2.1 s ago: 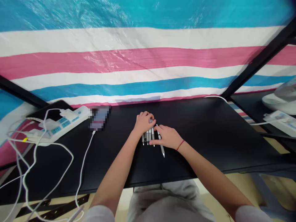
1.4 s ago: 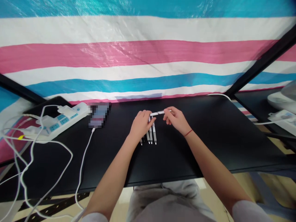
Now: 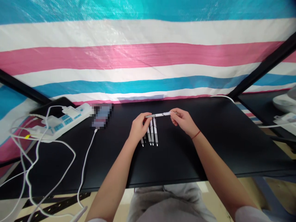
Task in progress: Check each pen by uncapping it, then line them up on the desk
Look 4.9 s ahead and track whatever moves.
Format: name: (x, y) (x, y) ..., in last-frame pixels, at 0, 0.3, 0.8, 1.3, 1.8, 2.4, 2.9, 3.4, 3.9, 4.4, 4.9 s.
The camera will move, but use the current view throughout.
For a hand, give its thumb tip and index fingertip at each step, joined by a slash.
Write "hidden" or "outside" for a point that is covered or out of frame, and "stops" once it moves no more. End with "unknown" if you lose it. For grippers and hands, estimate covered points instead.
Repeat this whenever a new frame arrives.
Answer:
white pen with grey grip: (160, 115) (160, 115) (162, 113) (162, 116) (162, 115) (163, 114) (168, 109) (167, 108) (164, 111) stops
right hand: (170, 113)/(169, 115) (172, 112)/(170, 113) (172, 113)/(171, 111) (173, 110)/(172, 115) (173, 111)/(174, 116) (174, 114)/(174, 111) (183, 107)/(185, 105) (184, 106)/(183, 103) (178, 109)/(177, 106) (175, 113)/(173, 109) (175, 112)/(173, 110)

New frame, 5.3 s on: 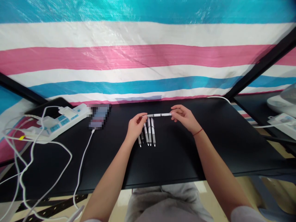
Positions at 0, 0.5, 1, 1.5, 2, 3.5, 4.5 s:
white pen with grey grip: (159, 115) (159, 114) (159, 114) (159, 115) (159, 116) (167, 125) (167, 124)
left hand: (147, 116)/(147, 114) (147, 116)/(147, 114) (147, 117)/(147, 114) (147, 117)/(148, 115) (147, 117)/(148, 116) (168, 130)/(167, 127) (168, 130)/(167, 129)
right hand: (173, 113)/(171, 110) (172, 115)/(171, 113) (171, 115)/(171, 110) (171, 114)/(170, 116) (170, 115)/(171, 115) (167, 116)/(168, 109) (168, 116)/(168, 107)

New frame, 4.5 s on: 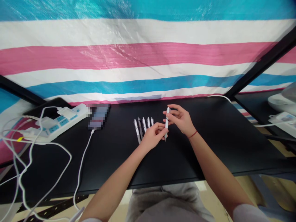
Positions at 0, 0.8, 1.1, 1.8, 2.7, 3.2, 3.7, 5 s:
white pen with grey grip: (167, 124) (167, 125) (166, 125) (166, 126) (155, 115) (168, 112) (164, 110) (165, 108)
white pen with grey grip: (152, 123) (152, 123) (152, 123) (152, 123) (152, 123) (152, 123) (152, 123) (162, 125)
left hand: (168, 130)/(167, 129) (168, 130)/(167, 129) (168, 130)/(167, 129) (168, 131)/(167, 130) (159, 123)/(157, 121) (155, 121)/(155, 119) (153, 121)/(155, 120) (150, 122)/(151, 119)
right hand: (168, 115)/(168, 107) (167, 116)/(167, 108) (167, 116)/(167, 109) (167, 116)/(167, 109) (160, 122)/(158, 117) (167, 115)/(170, 120) (166, 115)/(168, 118) (161, 120)/(164, 119)

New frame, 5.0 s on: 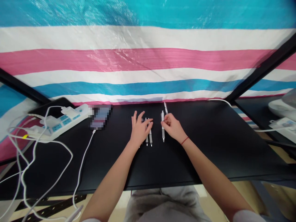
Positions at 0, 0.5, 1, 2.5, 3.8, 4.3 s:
white pen with grey grip: (163, 127) (164, 117) (161, 121) (162, 115) (163, 114) (169, 110)
left hand: (151, 123)/(152, 120) (156, 125)/(158, 121) (153, 123)/(154, 124) (148, 118)/(149, 117) (147, 118)/(148, 116) (144, 116)/(143, 114)
right hand: (162, 122)/(165, 121) (172, 111)/(171, 113) (169, 120)/(168, 122) (174, 114)/(174, 111) (175, 114)/(177, 112) (184, 109)/(187, 106)

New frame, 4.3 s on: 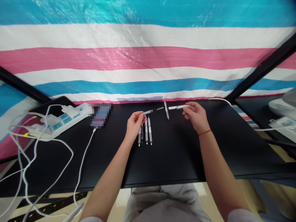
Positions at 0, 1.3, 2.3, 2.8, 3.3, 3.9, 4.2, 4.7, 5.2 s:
white pen with grey grip: (168, 109) (161, 112) (161, 114) (160, 114) (162, 116) (168, 120) (167, 124) stops
left hand: (144, 115)/(143, 113) (148, 116)/(147, 114) (148, 116)/(147, 115) (148, 117)/(148, 115) (149, 118)/(149, 117) (167, 130)/(167, 124) (168, 130)/(168, 126) stops
right hand: (184, 108)/(186, 105) (177, 111)/(174, 109) (176, 111)/(175, 114) (177, 111)/(175, 112) (172, 115)/(172, 115) (172, 113)/(174, 104) (168, 116)/(169, 108) (167, 116)/(167, 107) (167, 117)/(168, 108)

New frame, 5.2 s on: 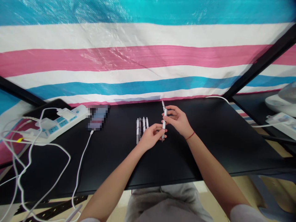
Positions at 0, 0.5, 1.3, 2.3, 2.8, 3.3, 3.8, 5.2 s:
white pen with grey grip: (164, 125) (164, 125) (164, 125) (164, 125) (163, 125) (151, 113) (168, 110) (167, 109)
white pen with grey grip: (147, 123) (147, 123) (147, 123) (147, 123) (147, 123) (147, 123) (147, 123) (169, 125)
left hand: (166, 130)/(165, 127) (166, 130)/(165, 127) (166, 130)/(165, 127) (165, 130)/(165, 127) (165, 130)/(165, 128) (154, 121)/(152, 117) (149, 118)/(150, 123) (162, 131)/(160, 128)
right hand: (164, 117)/(165, 108) (165, 117)/(166, 108) (164, 117)/(166, 108) (165, 117)/(166, 109) (164, 117)/(165, 107) (156, 123)/(156, 125) (169, 115)/(171, 119) (165, 119)/(168, 123)

